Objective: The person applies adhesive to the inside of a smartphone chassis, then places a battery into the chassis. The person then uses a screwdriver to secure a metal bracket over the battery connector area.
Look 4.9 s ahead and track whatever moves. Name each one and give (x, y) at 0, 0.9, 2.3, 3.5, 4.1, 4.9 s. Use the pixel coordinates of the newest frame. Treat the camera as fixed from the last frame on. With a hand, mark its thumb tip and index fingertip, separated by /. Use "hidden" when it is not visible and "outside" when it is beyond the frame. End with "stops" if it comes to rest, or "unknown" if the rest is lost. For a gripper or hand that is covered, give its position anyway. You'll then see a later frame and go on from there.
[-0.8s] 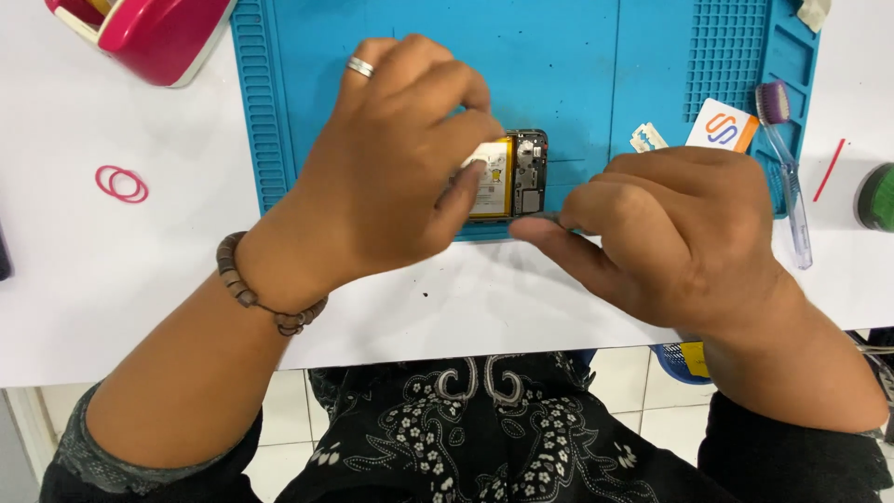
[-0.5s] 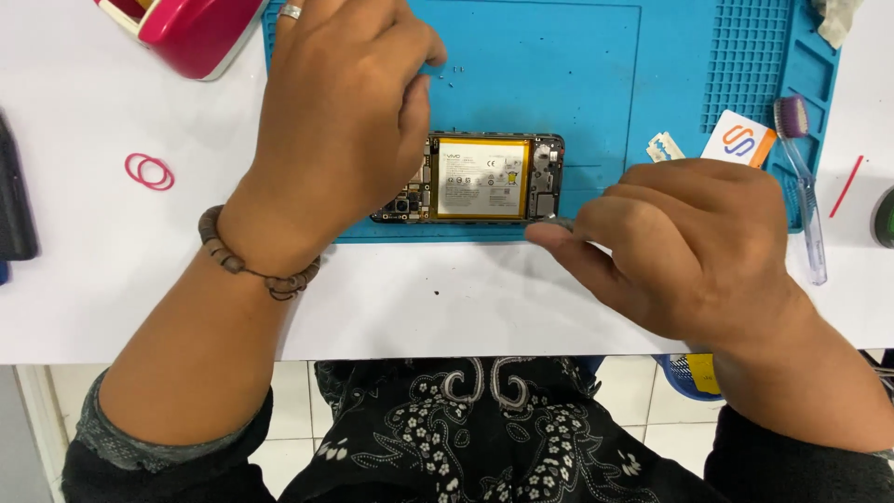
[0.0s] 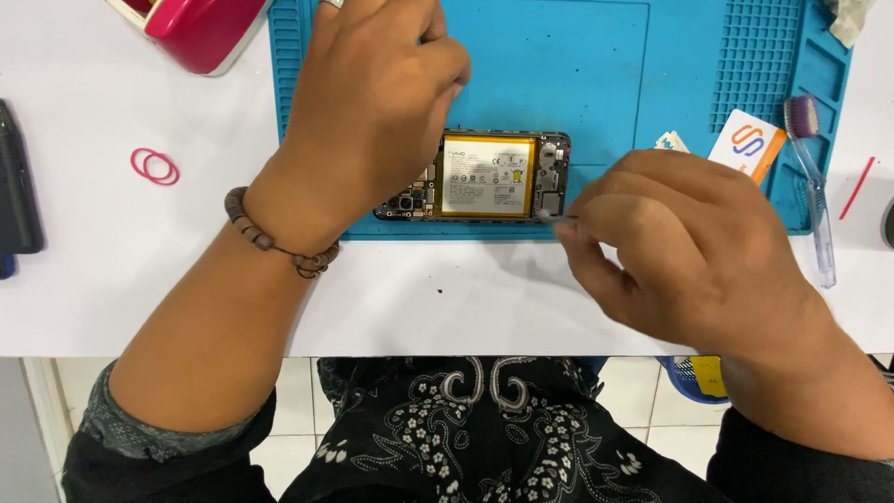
thin metal precision tool: (564, 218) (571, 220) (732, 164) (707, 167) (662, 166) (600, 186)
small silver metal bracket: (543, 214) (539, 224) (528, 183) (620, 169) (599, 170) (627, 187)
left hand: (437, 49)/(432, 91) (380, 70)/(404, 106) (495, 175)/(501, 131) (556, 187)/(560, 95) (482, 84)/(484, 67) (437, 72)/(433, 71)
right hand: (572, 210)/(602, 222) (562, 212)/(603, 215) (683, 176)/(726, 157) (652, 173)/(749, 168) (604, 163)/(655, 161) (589, 178)/(629, 176)

